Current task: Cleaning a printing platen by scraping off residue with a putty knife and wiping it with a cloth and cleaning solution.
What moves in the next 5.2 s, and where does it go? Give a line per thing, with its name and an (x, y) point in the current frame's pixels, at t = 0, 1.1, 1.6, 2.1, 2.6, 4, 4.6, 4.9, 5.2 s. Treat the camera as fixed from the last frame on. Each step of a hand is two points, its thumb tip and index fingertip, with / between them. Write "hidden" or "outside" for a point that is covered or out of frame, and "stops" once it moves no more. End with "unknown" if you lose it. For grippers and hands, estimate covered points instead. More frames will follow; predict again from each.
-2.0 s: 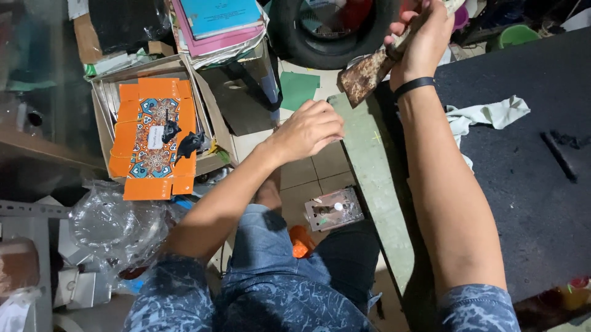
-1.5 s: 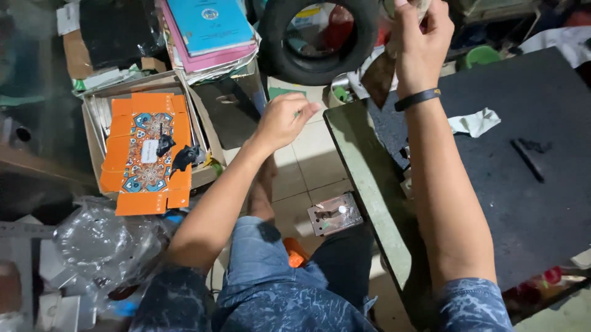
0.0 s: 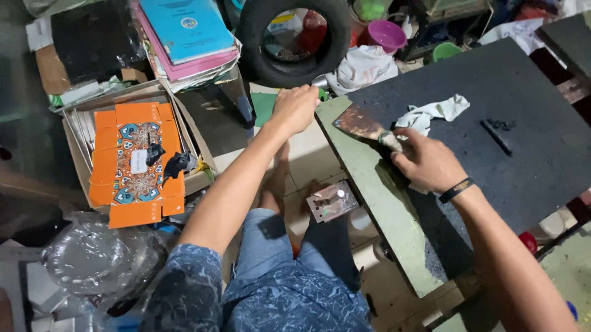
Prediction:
rusty putty knife with pale handle: (379, 135) (367, 115) (357, 118) (352, 122) (349, 123) (352, 116) (355, 117) (352, 123) (346, 118)
left hand: (317, 102)/(313, 99) (307, 87)/(317, 90) (328, 111)/(320, 103) (326, 112)/(322, 102) (325, 112)/(323, 103) (324, 109)/(322, 103) (285, 67)/(338, 69) (282, 70)/(334, 69) (284, 88)/(336, 92)
right hand: (396, 159)/(394, 133) (388, 133)/(383, 114) (370, 138)/(370, 128) (378, 141)/(362, 120) (373, 141)/(360, 123) (375, 121)/(363, 118) (375, 134)/(368, 125) (366, 140)/(362, 127) (363, 136)/(359, 127)

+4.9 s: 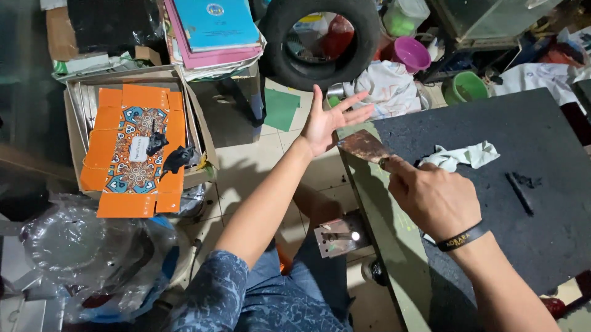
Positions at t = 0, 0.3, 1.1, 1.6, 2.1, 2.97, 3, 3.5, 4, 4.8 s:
rusty putty knife with pale handle: (380, 157) (374, 150) (364, 153) (358, 153) (357, 152) (353, 150) (354, 152) (357, 153) (354, 147) (348, 145)
left hand: (313, 84)/(368, 92) (311, 102)/(364, 115) (339, 121)/(359, 119) (337, 126)/(357, 121) (337, 127)/(358, 120) (343, 126)/(361, 118) (343, 125)/(362, 116) (348, 120)/(362, 117) (338, 124)/(358, 118) (342, 124)/(359, 119)
right hand: (393, 179)/(390, 163) (390, 174)/(386, 162) (379, 177)/(378, 167) (368, 183)/(368, 171) (369, 186)/(368, 167) (374, 183)/(370, 168) (374, 183)/(369, 168) (384, 186)/(383, 182) (376, 173)/(369, 165) (366, 174)/(362, 162)

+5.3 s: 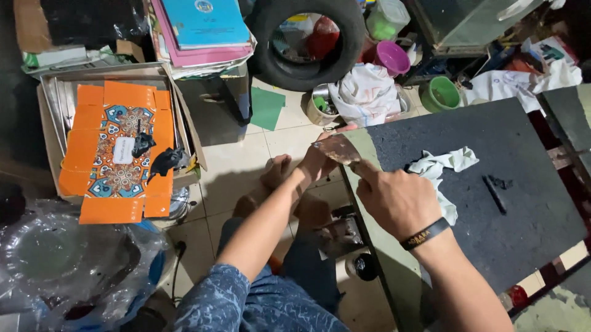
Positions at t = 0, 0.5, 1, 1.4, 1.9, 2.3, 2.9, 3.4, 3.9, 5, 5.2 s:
rusty putty knife with pale handle: (347, 159) (355, 171) (358, 176) (359, 145) (401, 147) (390, 151) (393, 162) (397, 156) (500, 163) (410, 221) (411, 235)
pale green-white cloth: (434, 169) (434, 169) (434, 169) (434, 169) (434, 169) (434, 169) (434, 169) (437, 172) (478, 196) (478, 207) (478, 207)
left hand: (353, 141)/(351, 126) (339, 135)/(355, 125) (330, 132)/(343, 123) (327, 127)/(346, 133) (340, 130)/(345, 127) (345, 132)/(347, 129) (384, 162)/(390, 150) (387, 162)/(395, 145) (388, 162)/(388, 146) (391, 168)/(399, 160) (391, 168)/(398, 161)
right hand: (363, 184)/(359, 169) (366, 205)/(365, 190) (371, 204)/(368, 189) (365, 171)/(361, 159) (400, 184)/(416, 151) (390, 184)/(400, 174) (417, 189)/(419, 171) (394, 189)/(410, 161) (510, 201)/(530, 184) (376, 268)/(358, 243) (352, 300)/(367, 256)

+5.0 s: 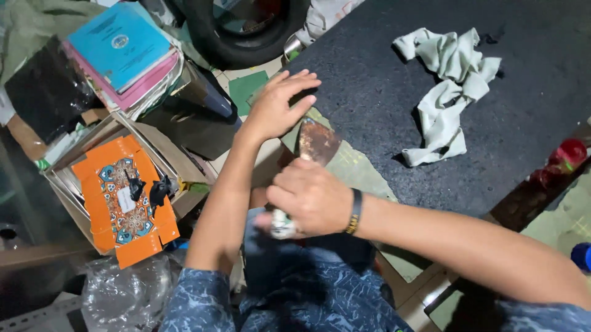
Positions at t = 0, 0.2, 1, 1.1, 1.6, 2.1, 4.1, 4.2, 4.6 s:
rusty putty knife with pale handle: (312, 155) (313, 171) (330, 153) (323, 165) (337, 156) (378, 98) (389, 78) (378, 77) (384, 83)
left hand: (313, 99)/(320, 85) (313, 100)/(320, 87) (313, 100)/(319, 86) (312, 99)/(318, 86) (313, 98)/(320, 85) (307, 91)/(316, 80) (395, 122)/(395, 136) (366, 120)/(366, 132) (326, 126)/(335, 108)
right hand: (273, 225)/(273, 202) (241, 270)/(265, 216) (250, 210)/(277, 181) (243, 231)/(269, 202) (255, 194)/(280, 170) (332, 157)/(347, 145) (366, 139)/(394, 119) (378, 134)/(388, 114) (382, 145)/(393, 122)

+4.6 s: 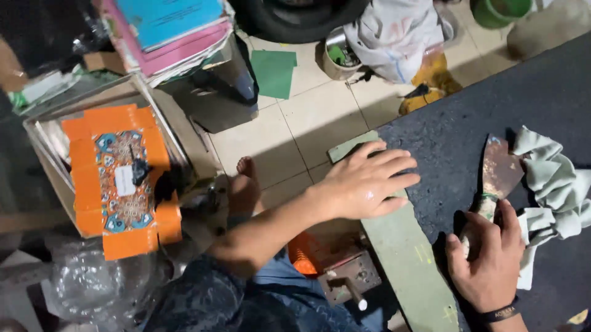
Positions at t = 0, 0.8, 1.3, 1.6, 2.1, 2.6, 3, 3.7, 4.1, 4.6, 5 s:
rusty putty knife with pale handle: (492, 189) (507, 215) stops
pale green-white cloth: (552, 198) (552, 198) (550, 190) (589, 267) (436, 235) (462, 233) (457, 161) (443, 193) (432, 183) stops
left hand: (404, 201)/(416, 181) (387, 124)/(397, 125) (393, 165)/(398, 159) (412, 182)/(416, 172) (422, 243)/(427, 234) (488, 250)/(498, 226) (434, 171)/(462, 147) (436, 212)/(465, 185) (475, 278)/(550, 257) (502, 316)/(590, 294) (463, 248)/(498, 220)
right hand: (453, 235)/(470, 213) (523, 203)/(553, 200) (576, 201)/(584, 220) outside (460, 218)/(474, 217) outside/(532, 287) (520, 290)/(514, 277) outside (536, 285)/outside (562, 300)/outside outside

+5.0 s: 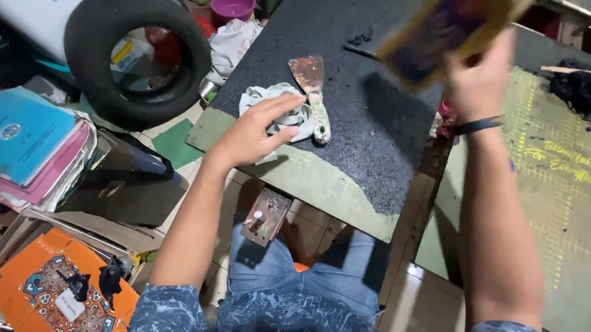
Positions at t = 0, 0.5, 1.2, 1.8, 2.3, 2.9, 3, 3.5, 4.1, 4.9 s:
rusty putty knife with pale handle: (314, 96) (314, 96) (314, 96) (365, 105) (404, 183) (394, 165) (397, 161) (395, 169) (381, 231) (377, 269)
pale green-white cloth: (275, 111) (296, 121) (281, 119) (289, 121) (301, 117) (300, 116) (301, 115) (301, 114) (302, 124) (301, 124)
gold plastic bottle with blue label: (448, 32) (558, 106) (547, 112) (538, 117) (538, 117) (538, 117) (538, 117) (538, 117) hidden hidden
left hand: (296, 130)/(303, 99) (309, 129)/(314, 126) (290, 140)/(304, 142) (310, 158)/(318, 147) (357, 163)/(371, 145) (348, 173)/(366, 148) (346, 173)/(365, 146) (350, 177)/(367, 148) (348, 187)/(363, 154) (331, 191)/(349, 163)
right hand: (447, 51)/(476, 22) (550, 91)/outside (494, 88)/(520, 86) (375, 124)/(381, 119) (375, 218)/(385, 188) (370, 236)/(384, 197) (375, 240)/(384, 196) (363, 253)/(381, 203) (382, 260)/(399, 238) (371, 308)/(394, 282)

